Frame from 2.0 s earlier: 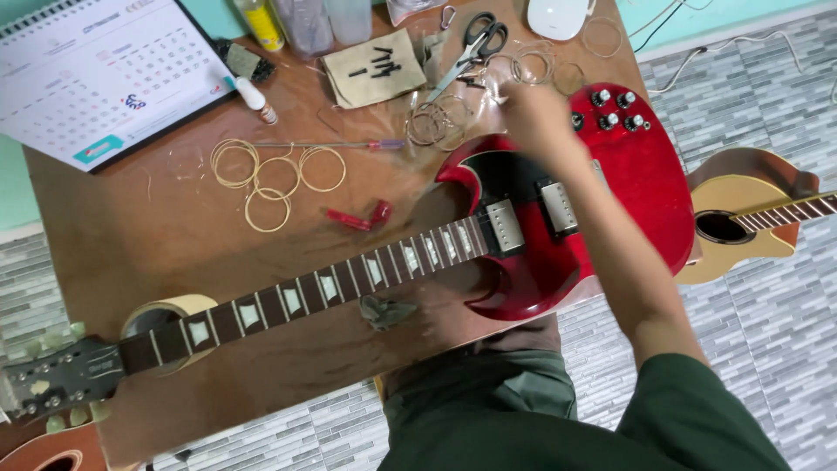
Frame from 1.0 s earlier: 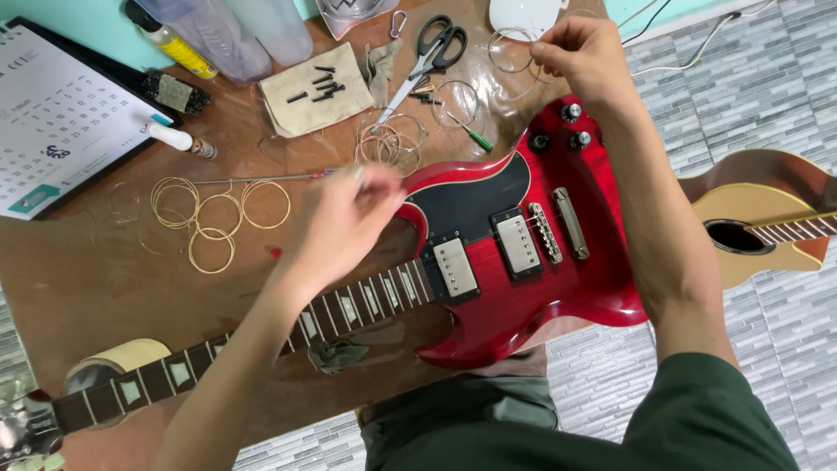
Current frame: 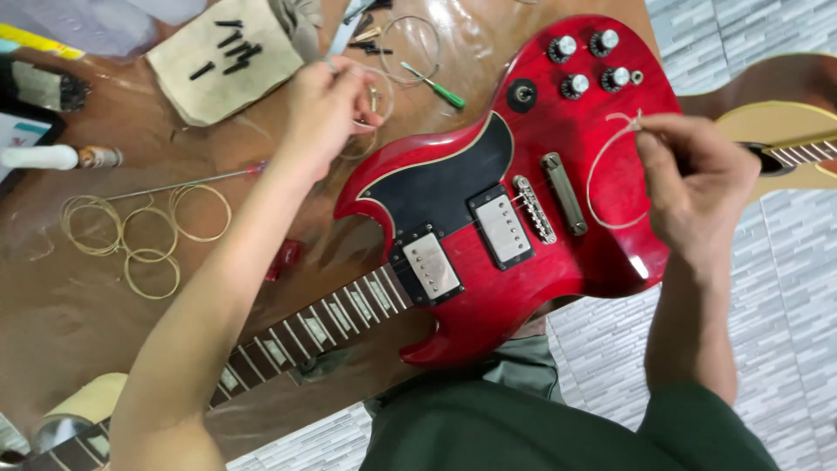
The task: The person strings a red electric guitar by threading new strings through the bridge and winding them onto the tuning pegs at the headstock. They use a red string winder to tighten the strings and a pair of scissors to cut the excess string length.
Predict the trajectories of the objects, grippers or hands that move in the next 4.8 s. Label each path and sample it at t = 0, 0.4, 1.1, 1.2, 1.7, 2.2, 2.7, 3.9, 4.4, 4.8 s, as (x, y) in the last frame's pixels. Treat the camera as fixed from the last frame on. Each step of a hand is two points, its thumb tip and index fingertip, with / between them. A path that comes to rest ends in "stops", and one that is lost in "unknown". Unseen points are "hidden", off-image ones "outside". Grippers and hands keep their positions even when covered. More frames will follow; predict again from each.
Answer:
coiled silver guitar string: (624, 177) (593, 237) outside stops
loosely coiled pale guitar string: outside outside outside outside outside (539, 112) (602, 142) (603, 31) outside outside
small dark coiled guitar string: hidden hidden (408, 116) (408, 116) (408, 116) (408, 116) (408, 116) (460, 25) (463, 30) (459, 33)
thin coiled silver guitar string: (409, 50) (409, 50) (409, 50) (409, 50) (409, 50) (409, 50) (409, 50) (409, 50) (409, 50) (423, 39)
left hand: (356, 69)/(375, 82) (458, 124)/(454, 117) (258, 87)/(255, 113) (285, 86)/(260, 97) (383, 109)/(357, 103) (397, 119)/(380, 47) (380, 91)/(391, 39) outside (441, 85)/(419, 64) (447, 19)/(434, 45)
right hand: (647, 134)/(640, 125) (633, 211)/(627, 202) outside outside outside (595, 114)/(605, 108) (645, 155)/(649, 151) (639, 71)/(642, 72) (582, 19)/(577, 19) (633, 21)/(628, 20)

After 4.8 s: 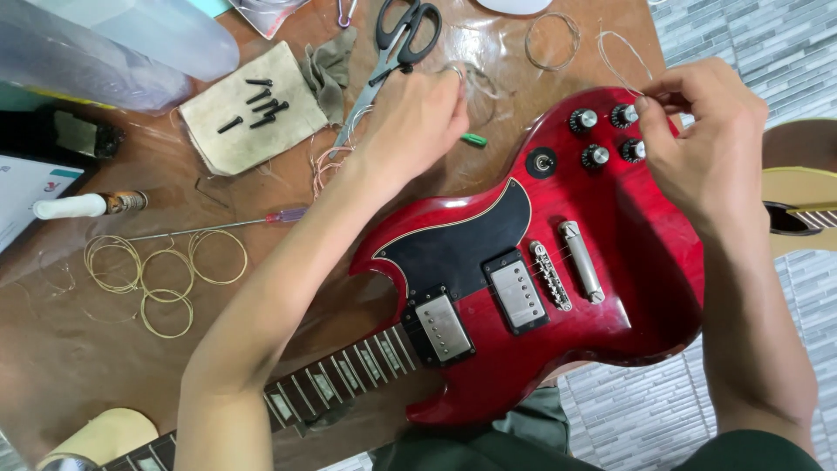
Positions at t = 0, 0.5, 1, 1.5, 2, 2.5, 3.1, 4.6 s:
coiled silver guitar string: (552, 42) (552, 42) (556, 46) (538, 244) outside outside outside outside
loosely coiled pale guitar string: (625, 63) (611, 71) (635, 81) (646, 270) (579, 414) (551, 418) (541, 414) (540, 433)
small dark coiled guitar string: (476, 97) (513, 115) stops
thin coiled silver guitar string: (442, 98) (459, 92) (431, 87) stops
left hand: (465, 85)/(451, 108) (450, 34)/(452, 67) (522, 57)/(538, 71) (492, 225)/(496, 225) outside/(405, 467) outside outside outside
right hand: (650, 99)/(646, 99) (635, 106)/(633, 105) (653, 124)/(648, 127) (681, 264)/(678, 263) (626, 374)/(631, 389) (596, 378)/(604, 389) (581, 375)/(591, 385) (602, 413)/(606, 415)

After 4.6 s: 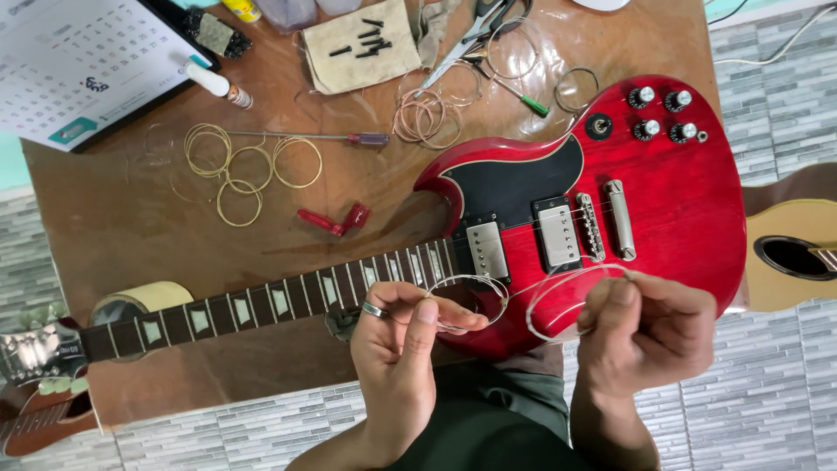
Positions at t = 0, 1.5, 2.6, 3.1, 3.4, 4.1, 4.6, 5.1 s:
coiled silver guitar string: (467, 302) (445, 323) (445, 335) (437, 309) (416, 305) (446, 326) (424, 311) (421, 282)
loosely coiled pale guitar string: (573, 302) (690, 179) (645, 34) (639, 33) stops
small dark coiled guitar string: (577, 89) (577, 89) (577, 89) (577, 89) (577, 89) (577, 89) (570, 87) (477, 276)
left hand: (428, 304)/(436, 307) (422, 301)/(428, 309) (419, 313)/(426, 316) (411, 286)/(419, 287) (383, 297)/(392, 291) (408, 323)/(436, 344) (389, 307)/(417, 328) (382, 301)/(424, 299)
right hand: (634, 280)/(635, 288) (748, 169)/(742, 180) (699, 14)/(681, 30) (589, 47)/(592, 56) (559, 38)/(547, 38) (533, 255)/(530, 263) (577, 62)/(564, 64) (516, 262)/(501, 266)

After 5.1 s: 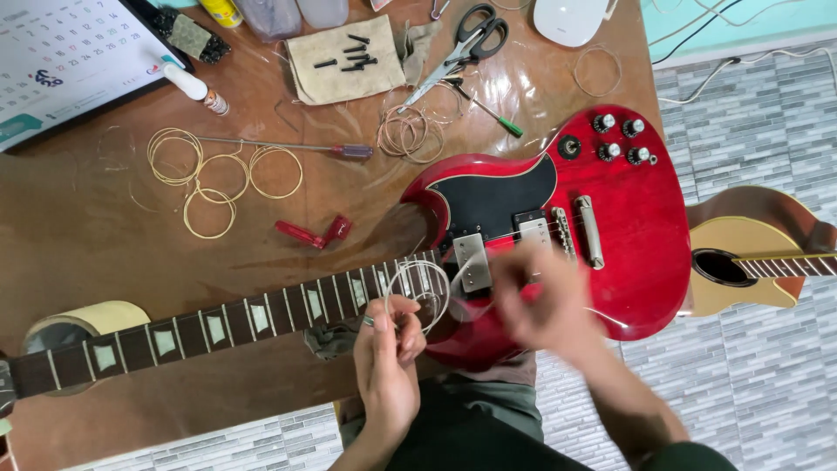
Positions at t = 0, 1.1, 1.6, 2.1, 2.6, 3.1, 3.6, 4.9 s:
coiled silver guitar string: (417, 296) (354, 327) (338, 330) (289, 386) (272, 405) (259, 367) (277, 351) (277, 351)
small dark coiled guitar string: (473, 288) (359, 362) (346, 371) (285, 430) (264, 466) (225, 465) outside (213, 469)
thin coiled silver guitar string: hidden (352, 342) hidden hidden hidden (206, 444) (180, 463) hidden
wide thin coiled guitar string: hidden outside (450, 106) (380, 259) (284, 465) (273, 412) (261, 414) (234, 359)
left hand: (380, 315)/(421, 312) (305, 340)/(334, 375) (283, 354)/(310, 391) (222, 420)/(253, 450) (201, 450)/outside (163, 467)/outside outside (149, 462)/(192, 456)
right hand: (511, 274)/(499, 277) (503, 8)/(505, 9) outside (548, 306)/(529, 294) (283, 448)/(291, 459) (256, 389)/(258, 391) (286, 370)/(268, 377) (255, 386)/(254, 387)

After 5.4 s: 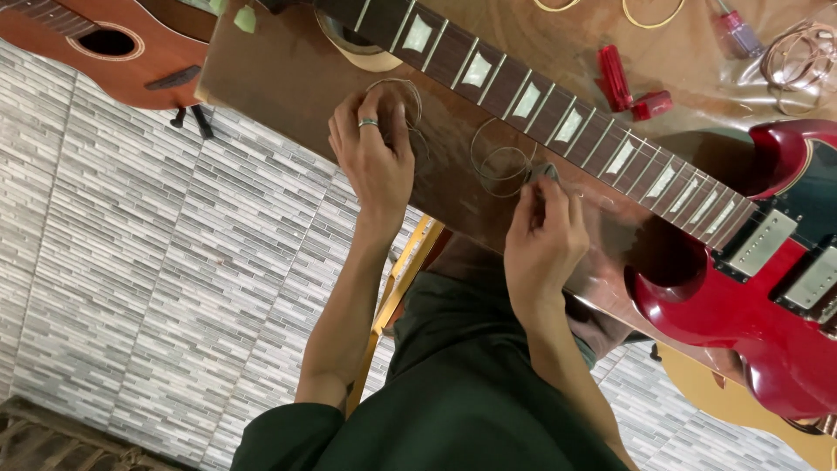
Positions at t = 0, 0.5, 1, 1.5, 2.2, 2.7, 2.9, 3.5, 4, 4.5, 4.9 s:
coiled silver guitar string: (504, 170) (504, 170) (485, 155) (495, 160) (461, 234) (459, 231) (545, 289) (668, 354) (722, 397) (674, 391) (626, 380)
wide thin coiled guitar string: (501, 149) (506, 166) (520, 224) (541, 222) (534, 285) (461, 133) stops
left hand: (395, 104)/(378, 88) (468, 184)/(460, 162) (479, 181)/(470, 175) (487, 161)/(493, 140) (435, 226)/(421, 228) (428, 221)/(424, 223) (524, 279)/(513, 279) (662, 345)/(664, 348) (745, 416)/(735, 384) (676, 393)/(669, 364) (630, 383)/(630, 352)
right hand: (534, 186)/(540, 178) (534, 177)/(539, 168) (549, 210)/(549, 206) (570, 222)/(571, 218) (580, 285)/(592, 285) (526, 240)/(516, 223) (569, 291)/(575, 278) (697, 357)/(697, 349) (737, 399)/(741, 389) (710, 414)/(700, 402) (663, 401)/(647, 395)

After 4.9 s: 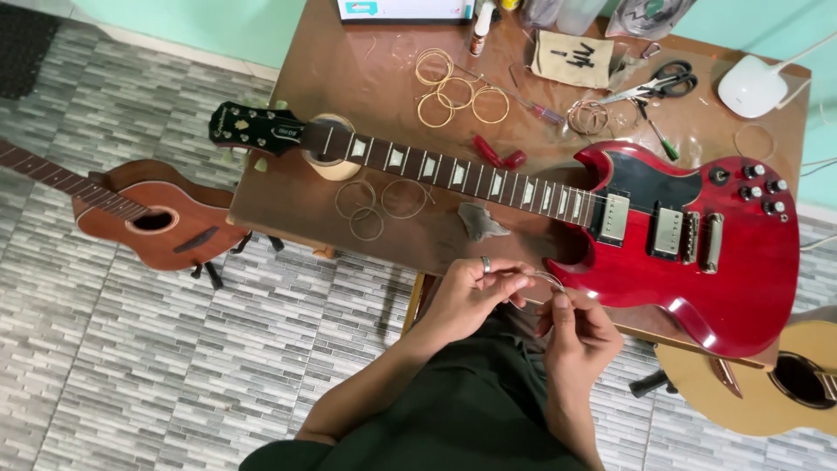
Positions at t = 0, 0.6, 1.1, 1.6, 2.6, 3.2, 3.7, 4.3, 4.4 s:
coiled silver guitar string: (538, 293) (597, 320) (690, 330) (640, 338) (579, 325) (564, 325) (578, 311) (591, 311) (595, 320)
left hand: (527, 279)/(532, 273) (582, 307)/(580, 297) (680, 309)/(681, 310) (636, 316)/(639, 317) (568, 301)/(575, 306) (580, 312)/(585, 302) (564, 284)/(564, 286) (585, 291)/(603, 276) (588, 297)/(614, 297)
right hand: (560, 294)/(552, 296) (598, 306)/(606, 295) (704, 314)/(701, 310) (657, 331)/(650, 325) (607, 332)/(591, 326) (590, 325)/(592, 320) (603, 301)/(606, 298) (589, 316)/(594, 309) (597, 317)/(603, 309)

